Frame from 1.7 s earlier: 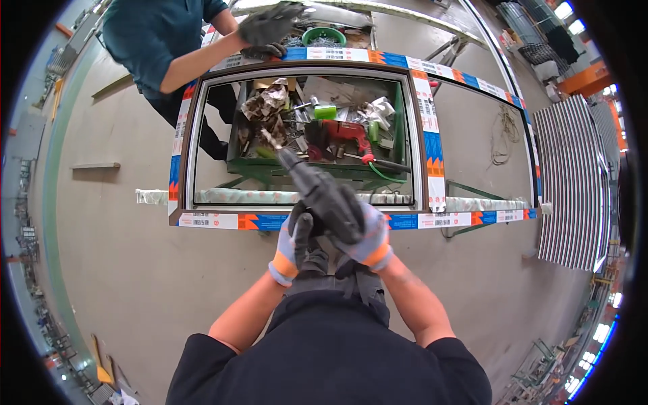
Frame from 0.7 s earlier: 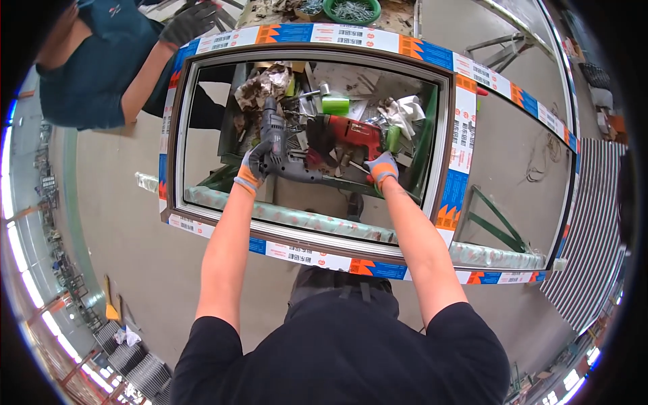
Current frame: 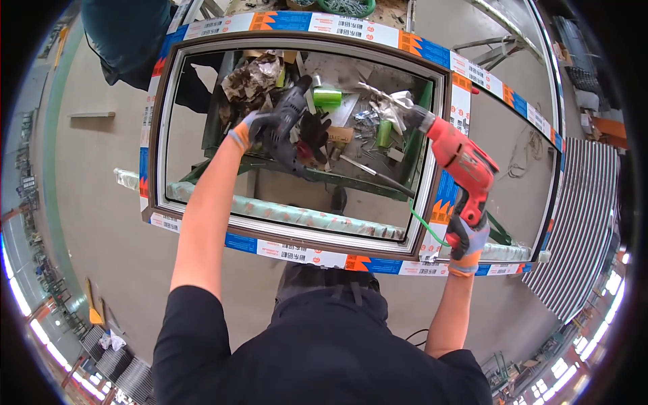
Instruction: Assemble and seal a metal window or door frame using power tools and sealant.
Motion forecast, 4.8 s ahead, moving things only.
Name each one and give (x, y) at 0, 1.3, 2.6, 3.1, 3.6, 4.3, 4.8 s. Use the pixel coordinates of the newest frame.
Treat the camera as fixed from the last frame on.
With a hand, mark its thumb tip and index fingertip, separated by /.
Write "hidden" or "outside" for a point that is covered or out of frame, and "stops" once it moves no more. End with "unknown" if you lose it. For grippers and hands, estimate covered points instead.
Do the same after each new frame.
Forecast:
red corded drill: (464, 164) (367, 153) (332, 138) (328, 137) (327, 137) (327, 142) (333, 143)
left hand: (277, 117)/(282, 118) (375, 192)/(361, 160) (341, 163)/(323, 150) (343, 154)/(328, 141) (343, 158)/(326, 145) (342, 161)/(327, 150) (349, 163)/(334, 150)
right hand: (456, 214)/(463, 209) (412, 153)/(412, 98) (357, 129)/(358, 112) (353, 128)/(354, 112) (353, 120)/(352, 112) (348, 128)/(344, 110) (356, 134)/(352, 117)

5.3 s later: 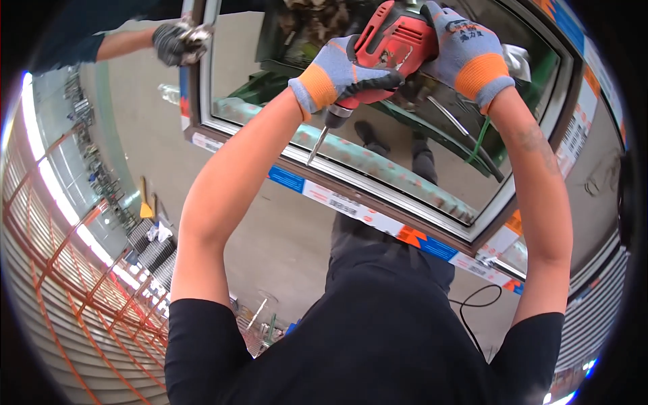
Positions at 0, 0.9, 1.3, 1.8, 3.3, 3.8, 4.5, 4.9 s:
red corded drill: (390, 49) (234, 41) (230, 40) (226, 38) (225, 42) (238, 42) (262, 25) (449, 168)
left hand: (399, 78)/(388, 50) (262, 57)/(263, 43) (257, 56)/(259, 46) (250, 56)/(248, 46) (250, 66)/(247, 53) (259, 70)/(255, 56) (282, 65)/(279, 33) (406, 177)/(433, 126)
right hand: (424, 57)/(434, 19) (266, 30)/(260, 4) (262, 33)/(258, 7) (268, 30)/(269, 5) (268, 25)/(268, 13) (283, 35)/(279, 14) (322, 32)/outside (444, 190)/(461, 161)

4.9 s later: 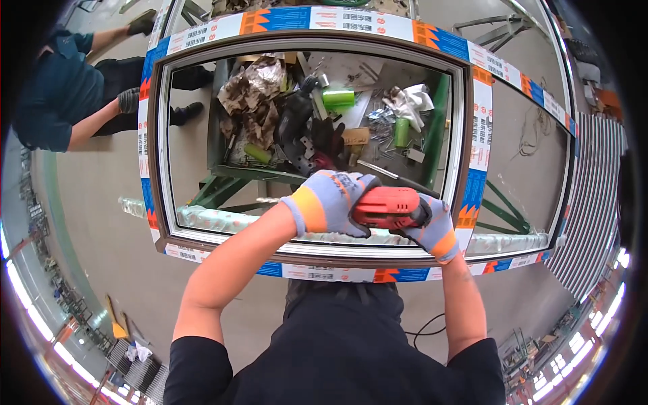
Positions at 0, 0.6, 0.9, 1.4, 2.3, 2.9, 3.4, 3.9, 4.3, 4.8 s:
red corded drill: (389, 209) (387, 130) (370, 121) (366, 133) stops
taped metal window frame with brown sash: (410, 30) (410, 30) (410, 30) (410, 30) (410, 30) (410, 30) (410, 30) (410, 30) (428, 26) (421, 29)
left hand: (360, 229)/(367, 184) (325, 249)/(318, 234) (325, 244)/(317, 231) (309, 246)/(300, 234) (438, 354)/(442, 347) (482, 352)/(487, 341) (508, 323)/(513, 315) (342, 328)/(331, 325) (340, 342)/(342, 341) (306, 346)/(310, 348)
right hand: (393, 226)/(398, 200) (379, 148)/(377, 150) (363, 133)/(362, 139) (347, 148)/(345, 150) (443, 341)/(438, 337) (486, 331)/(478, 332) (510, 307)/(502, 309) (496, 267)/(494, 265) (403, 267)/(412, 245) (376, 245)/(376, 221)

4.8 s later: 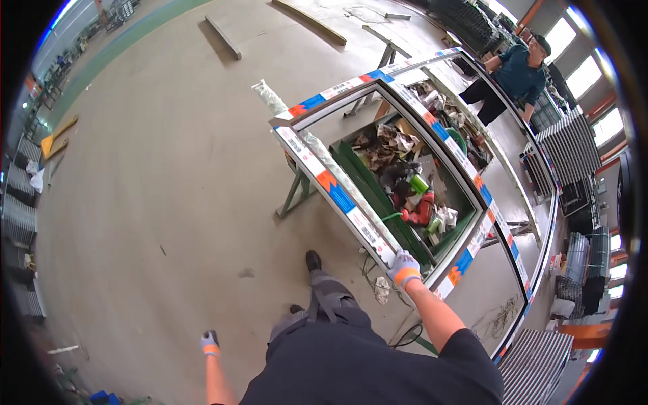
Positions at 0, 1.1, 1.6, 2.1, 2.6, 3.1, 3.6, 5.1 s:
taped metal window frame with brown sash: (481, 189) (427, 76) (353, 38) (316, 19) (298, 30) (297, 24) (300, 31) (283, 20)
left hand: (209, 327)/(211, 331) (131, 158)/(130, 162) (138, 208)/(138, 213) (145, 89)/(143, 92) (183, 90)/(183, 93) (180, 63)/(179, 65) (192, 71)/(192, 73) (189, 28)/(188, 30)
right hand: (388, 268)/(399, 254) (315, 131)/(327, 116) (257, 79)/(271, 71) (237, 49)/(247, 45) (245, 52)/(251, 50) (243, 47)/(249, 45) (246, 56)/(249, 55) (212, 44)/(216, 48)

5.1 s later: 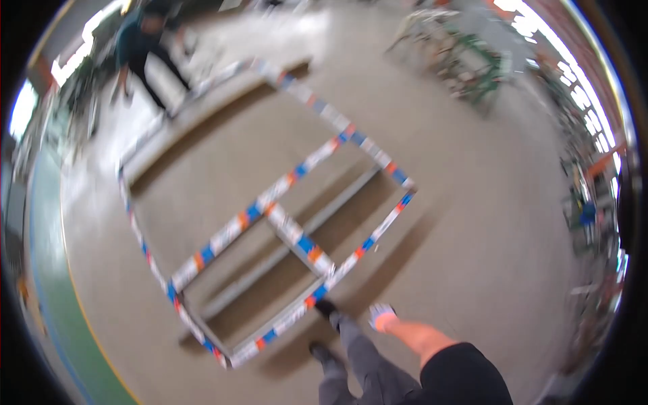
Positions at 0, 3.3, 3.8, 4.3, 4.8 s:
left hand: outside (508, 104)/(506, 103) (514, 81)/(514, 83) (508, 80)/(508, 82) (504, 65)/(504, 67)
right hand: (369, 321)/(372, 307) (550, 127)/(550, 129) (539, 126)/(538, 128) (534, 104)/(535, 106) (527, 89)/(528, 90)

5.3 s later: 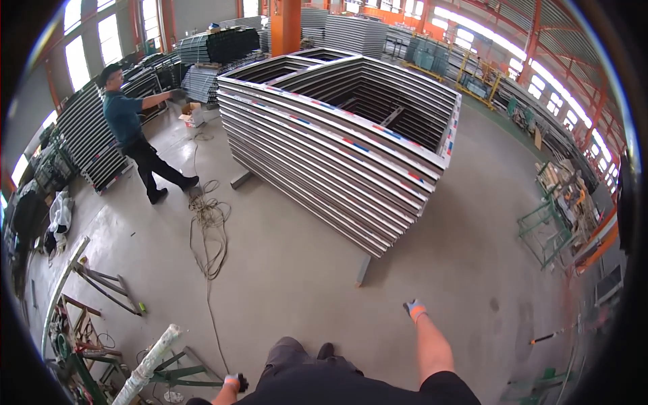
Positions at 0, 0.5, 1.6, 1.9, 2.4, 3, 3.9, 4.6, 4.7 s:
taped metal window frame without sash: (344, 86) (333, 83) (314, 126) (231, 195) (156, 281) (109, 381) hidden hidden hidden
left hand: (244, 381)/(245, 383) (261, 315)/(265, 315) (335, 306)/(339, 296) (258, 381)/(263, 366) outside unknown
right hand: (405, 304)/(411, 304) (421, 168)/(434, 154) (376, 299)/(352, 280) (407, 218)/(397, 202) (341, 302)/(331, 290) outside unknown

